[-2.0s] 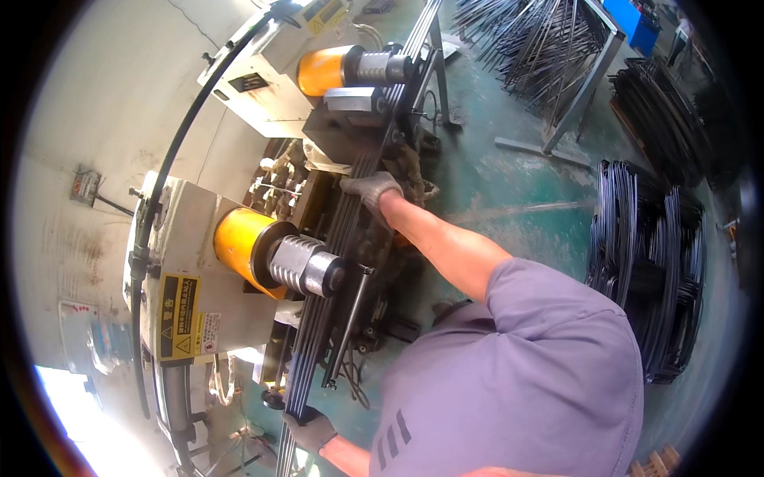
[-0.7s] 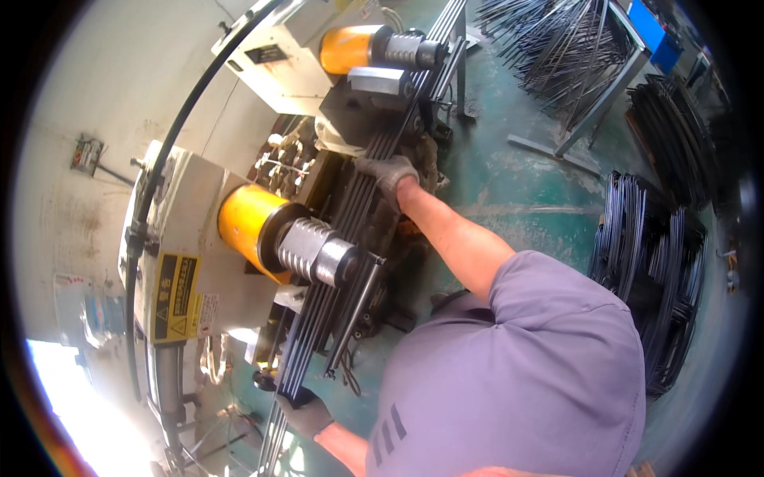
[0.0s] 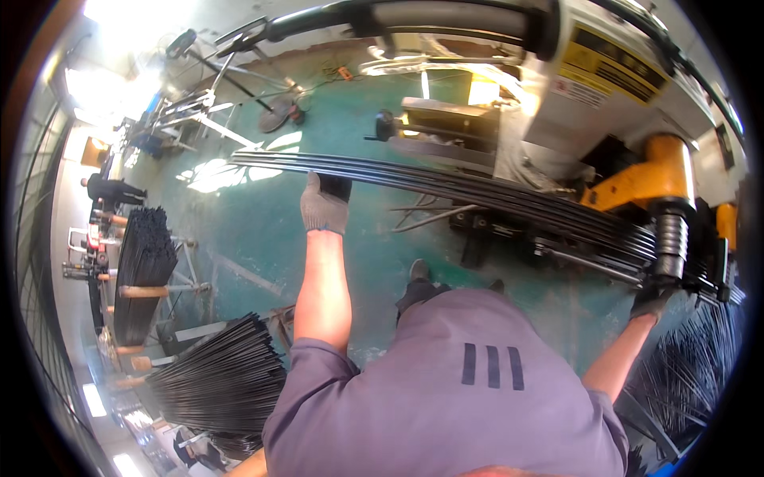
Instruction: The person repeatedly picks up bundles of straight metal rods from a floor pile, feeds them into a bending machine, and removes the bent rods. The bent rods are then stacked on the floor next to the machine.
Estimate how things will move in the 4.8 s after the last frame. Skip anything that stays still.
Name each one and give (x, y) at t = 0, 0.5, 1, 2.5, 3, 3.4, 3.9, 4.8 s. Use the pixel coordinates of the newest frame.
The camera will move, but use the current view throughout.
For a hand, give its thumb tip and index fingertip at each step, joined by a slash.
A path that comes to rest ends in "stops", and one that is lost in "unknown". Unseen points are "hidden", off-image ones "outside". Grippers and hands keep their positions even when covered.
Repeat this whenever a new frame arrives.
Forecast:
bundle of dark metal rods: (683, 262) (543, 195) (610, 195) (682, 252) (682, 252) (682, 252) (682, 252) (702, 276)
left hand: (309, 174)/(323, 163) (247, 160)/(250, 152) (249, 160)/(261, 157) (475, 253)/(472, 247) (497, 265)/(496, 256) (472, 246)/(474, 242) (483, 196)/(478, 188) (448, 1)/outside
right hand: (668, 285)/(654, 272) (560, 365)/(562, 359) (561, 335)/(560, 336) (569, 333)/(569, 341) (609, 298)/(604, 304) (586, 328)/(581, 334) (682, 260)/(668, 247) (682, 220)/(677, 220)

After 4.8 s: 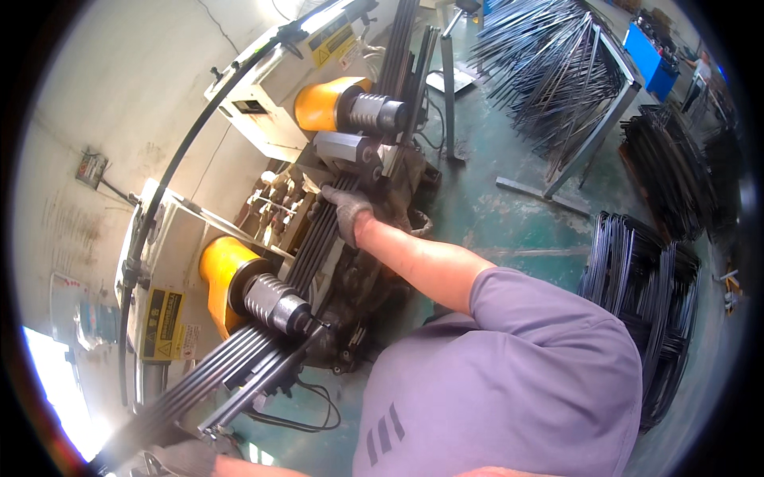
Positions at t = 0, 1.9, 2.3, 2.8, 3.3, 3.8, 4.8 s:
bundle of dark metal rods: (321, 231) (320, 232) (323, 232) (327, 245) (325, 243) (324, 241) (375, 361)
left hand: (146, 439)/(138, 418) (105, 234)/(98, 223) (96, 242)/(91, 232) (84, 290)/(77, 272) (79, 300)/(86, 284) (81, 289)/(89, 277) outside
right hand: (322, 189)/(321, 198) (323, 193)/(322, 201) (323, 195)/(322, 202) (334, 200)/(332, 203) (332, 204)/(330, 205) (332, 205)/(332, 203) (331, 283)/(345, 299)

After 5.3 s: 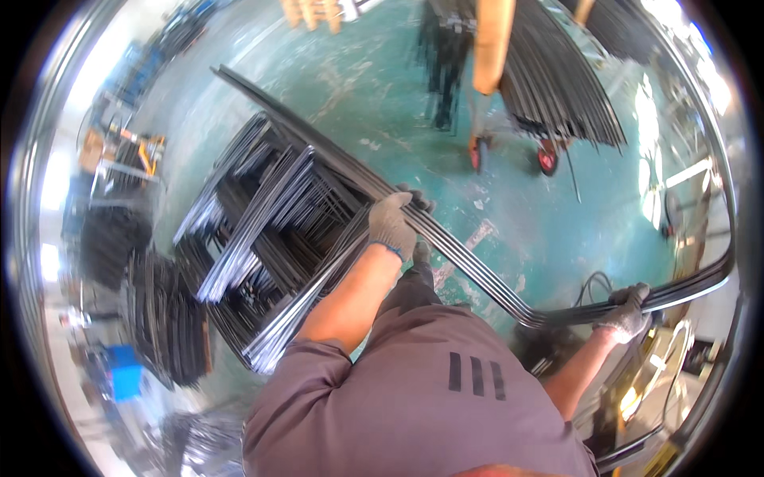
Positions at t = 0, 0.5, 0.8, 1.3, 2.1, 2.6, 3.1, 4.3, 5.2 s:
bundle of dark metal rods: (651, 299) (461, 82) (367, 77) (315, 129) (359, 181) (359, 181) (359, 181) hidden hidden
bundle of dark metal rods: hidden hidden hidden hidden hidden hidden (526, 81) (530, 147) (526, 262)
left hand: (408, 195)/(408, 187) (288, 214)/(284, 211) (282, 221)/(282, 217) (270, 229)/(271, 226) (340, 195)/(339, 189) (375, 226)/(378, 220) (423, 186)/(422, 181) (523, 85)/(521, 92) (530, 105)/(528, 112)
right hand: (645, 278)/(638, 284) (433, 107)/(438, 110) (363, 103)/(373, 108) (305, 133)/(316, 135) (382, 147)/(386, 138) (545, 121)/(569, 124) (533, 118)/(535, 123) (525, 349)/(526, 354) (510, 386)/(512, 390)

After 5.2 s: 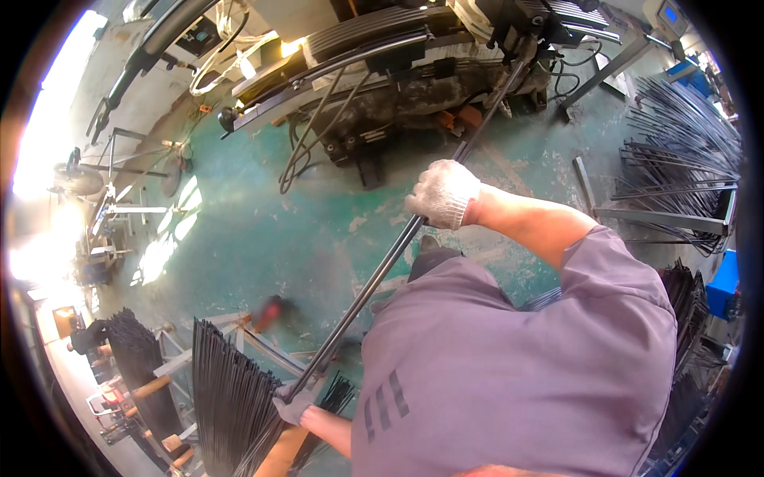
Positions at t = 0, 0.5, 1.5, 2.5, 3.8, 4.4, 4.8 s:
bundle of dark metal rods: (352, 314) (337, 330) (239, 150) (452, 20) (458, 20) (465, 22) (461, 26)
left hand: (272, 398)/(276, 395) (260, 380)/(271, 385) (123, 107)/(142, 119) (264, 62)/(283, 58) (242, 99)/(253, 89) (234, 94)/(250, 84) (240, 92)/(249, 86)
right hand: (432, 210)/(433, 204) (462, 191)/(459, 188) (421, 188)/(425, 179) outside/(474, 5) (505, 4)/(501, 18) (505, 6)/(498, 16) (476, 18)/(477, 27)

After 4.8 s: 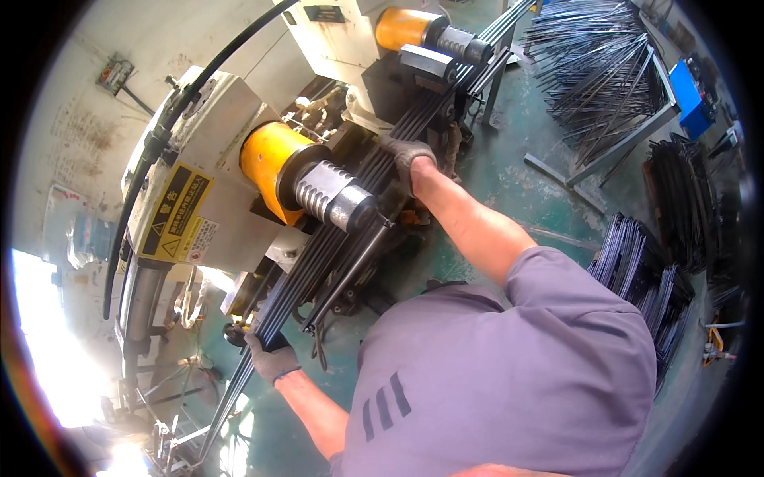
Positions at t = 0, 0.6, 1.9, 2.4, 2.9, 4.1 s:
bundle of dark metal rods: (384, 159) (389, 153) (384, 167) (425, 138) (392, 141) (392, 141)
left hand: (245, 335)/(248, 324) (246, 346)/(244, 331) (213, 449)/(213, 439) (213, 451)/(212, 441) (320, 388)/(318, 380) (369, 317)/(365, 314)
right hand: (388, 134)/(392, 141) (380, 148)/(383, 152) (515, 278)/(512, 267) (469, 254)/(473, 262) (464, 256)/(469, 265) (464, 189)/(472, 197)

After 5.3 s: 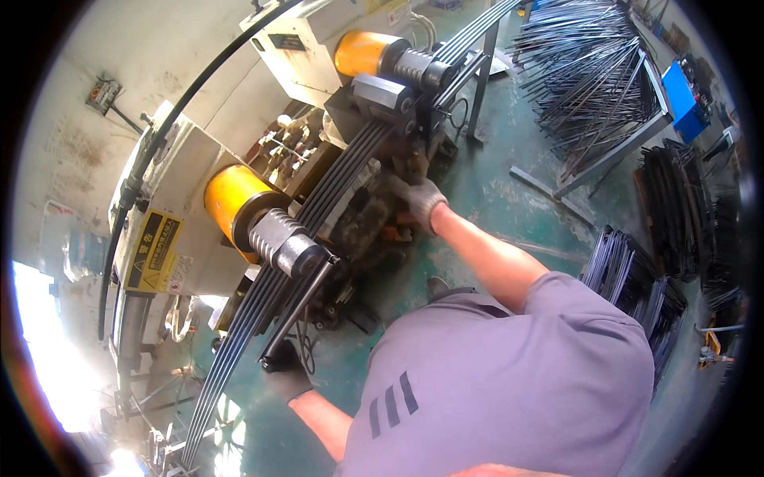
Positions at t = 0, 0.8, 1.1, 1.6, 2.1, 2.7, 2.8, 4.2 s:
left hand: (285, 345)/(277, 344) (85, 343)/(93, 324) (66, 240)/(67, 228) (110, 145)/(104, 131) (112, 153)/(105, 136) (100, 124)/(94, 114) (96, 122)/(90, 112) (80, 201)/(89, 196)
right hand: (390, 178)/(393, 183) (347, 131)/(345, 138) (346, 133)/(344, 143) (346, 129)/(341, 142) (339, 138)/(337, 148) (343, 133)/(337, 145) (342, 134)/(338, 144) (358, 143)/(354, 154)

